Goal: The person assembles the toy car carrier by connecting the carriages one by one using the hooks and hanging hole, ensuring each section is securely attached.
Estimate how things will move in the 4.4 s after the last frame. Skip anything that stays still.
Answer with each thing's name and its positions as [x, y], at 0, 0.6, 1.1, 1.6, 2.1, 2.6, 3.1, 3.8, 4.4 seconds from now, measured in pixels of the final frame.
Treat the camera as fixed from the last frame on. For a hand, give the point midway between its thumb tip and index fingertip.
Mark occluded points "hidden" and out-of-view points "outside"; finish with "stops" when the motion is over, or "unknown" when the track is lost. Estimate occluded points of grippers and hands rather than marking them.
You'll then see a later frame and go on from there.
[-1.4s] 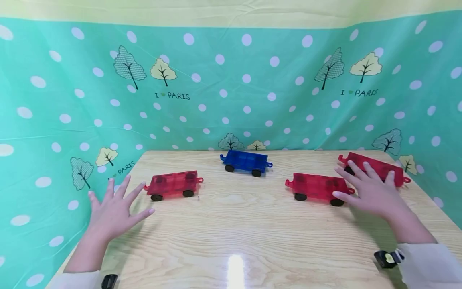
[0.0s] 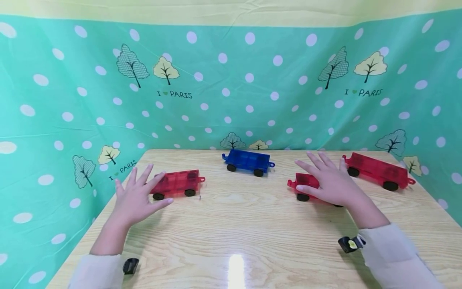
left hand: [163, 187] [167, 185] [169, 183] [169, 180] [172, 178] [175, 183] stops
right hand: [297, 175] [284, 170] [271, 169] [260, 166] [252, 163] [247, 161] [246, 160] [249, 162] [249, 166]

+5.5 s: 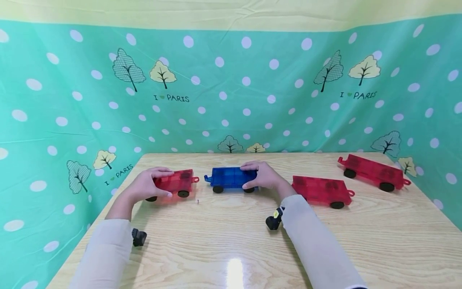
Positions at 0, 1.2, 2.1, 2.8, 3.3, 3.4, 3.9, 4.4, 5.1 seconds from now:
blue toy carriage: [233, 178] [227, 185] [227, 187] [223, 187] stops
right hand: [238, 178] [232, 185] [232, 187] [241, 182] [247, 177] [249, 177] [260, 179] [270, 179] [290, 181]

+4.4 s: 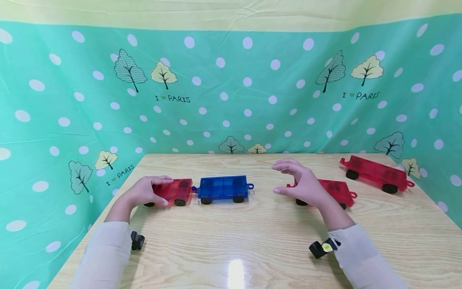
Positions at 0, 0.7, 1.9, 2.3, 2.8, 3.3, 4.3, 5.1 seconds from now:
red toy carriage: [333, 190] [333, 190] [333, 190] [333, 190] [321, 189] [320, 189] [307, 188] [294, 186]
right hand: [271, 180] [292, 183] [319, 185] [322, 190] [324, 192] [325, 193] [312, 191] [297, 188]

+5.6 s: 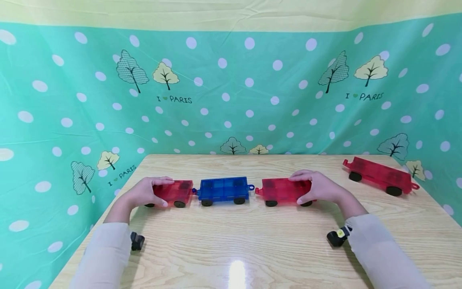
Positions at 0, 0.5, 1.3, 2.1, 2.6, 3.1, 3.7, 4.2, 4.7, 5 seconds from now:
left hand: [167, 194] [167, 190] [182, 190] [202, 188] [216, 187] [230, 192] [238, 191] stops

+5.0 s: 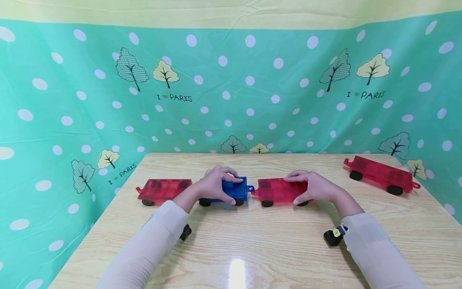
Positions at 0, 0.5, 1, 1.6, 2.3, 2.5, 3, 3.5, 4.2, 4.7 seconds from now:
red toy carriage: [166, 189] [165, 189] [162, 189] [157, 190] stops
blue toy carriage: [228, 189] [227, 189] [224, 190] [219, 190] [218, 190] [218, 191] [218, 190] hidden hidden hidden
red toy carriage: [283, 190] [281, 191] [278, 192] [274, 193] stops
left hand: [237, 193] [236, 195] [231, 196] [227, 195] stops
right hand: [286, 192] [284, 193] [284, 195] [286, 191] [299, 184] [304, 182] [320, 179] [335, 174] [360, 168] [372, 170]

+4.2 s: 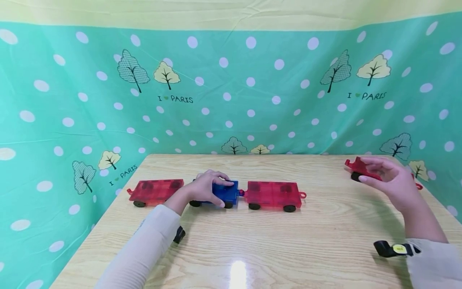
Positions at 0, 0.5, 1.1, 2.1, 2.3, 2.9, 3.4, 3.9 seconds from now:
red toy carriage: [370, 172] [370, 172] [370, 172] [382, 173] [385, 174] [383, 176] [381, 177] [373, 182]
right hand: [362, 169] [374, 171] [377, 174] [376, 171] [378, 173] [378, 175] [376, 177] [369, 182]

